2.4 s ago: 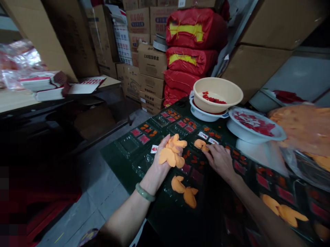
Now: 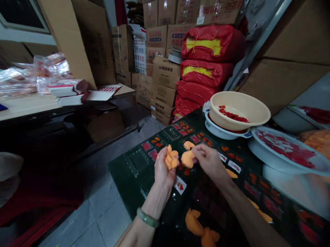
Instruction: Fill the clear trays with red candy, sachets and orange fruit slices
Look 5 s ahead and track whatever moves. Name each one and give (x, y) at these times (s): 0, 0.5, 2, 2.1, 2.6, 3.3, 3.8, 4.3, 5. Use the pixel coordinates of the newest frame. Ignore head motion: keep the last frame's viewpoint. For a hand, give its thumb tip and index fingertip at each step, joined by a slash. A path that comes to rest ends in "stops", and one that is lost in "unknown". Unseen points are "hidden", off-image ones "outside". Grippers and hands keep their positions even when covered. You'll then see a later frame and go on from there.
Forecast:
handful of orange fruit slices: (171, 158) (167, 155) (161, 158) (162, 158) (163, 160) (158, 166) (91, 212) (111, 194) hidden
orange fruit slice: (188, 159) (193, 150) hidden hidden hidden hidden (194, 154) stops
orange fruit slice: hidden hidden (166, 159) (167, 158) (176, 134) (175, 138) stops
orange fruit slice: hidden hidden hidden hidden hidden (165, 162) (127, 158) (121, 163) hidden
left hand: (168, 149)/(168, 148) (163, 149)/(164, 145) (162, 147)/(164, 147) (162, 148)/(165, 147) (158, 148)/(161, 148) (156, 154)/(157, 148) (95, 190)/(107, 183) (106, 179)/(116, 164) (144, 161)/(143, 159)
right hand: (192, 149)/(191, 153) (198, 146)/(197, 148) (164, 152)/(165, 150) (167, 152)/(169, 151) (180, 132)/(179, 133) (169, 160)/(169, 158) (133, 155)/(130, 157) (116, 188)/(118, 189) (164, 188)/(163, 179)

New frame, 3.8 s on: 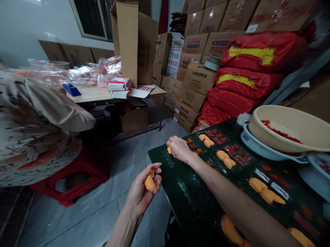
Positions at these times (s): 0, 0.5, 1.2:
handful of orange fruit slices: (150, 183) (163, 174) hidden
left hand: (153, 166)/(160, 165) (161, 161)/(166, 152) (183, 156)/(182, 154)
right hand: (173, 148)/(170, 149) (168, 170)/(168, 172) (212, 183)/(207, 175)

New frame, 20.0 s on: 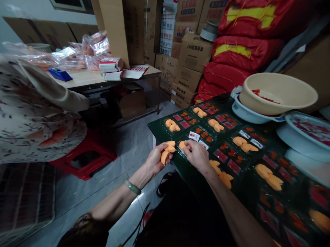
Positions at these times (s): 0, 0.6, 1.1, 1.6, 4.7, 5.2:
small handful of orange fruit slices: (168, 152) (182, 159) (187, 159) (189, 147) hidden hidden
orange fruit slice: (171, 146) (192, 152) (198, 152) (201, 153) hidden hidden
left hand: (170, 145)/(173, 144) (189, 145)/(193, 151) (201, 147)/(196, 152) (191, 136)/(199, 138) outside unknown
right hand: (185, 147)/(185, 146) (196, 154)/(191, 151) (200, 148)/(199, 147) (212, 146)/(204, 145) unknown

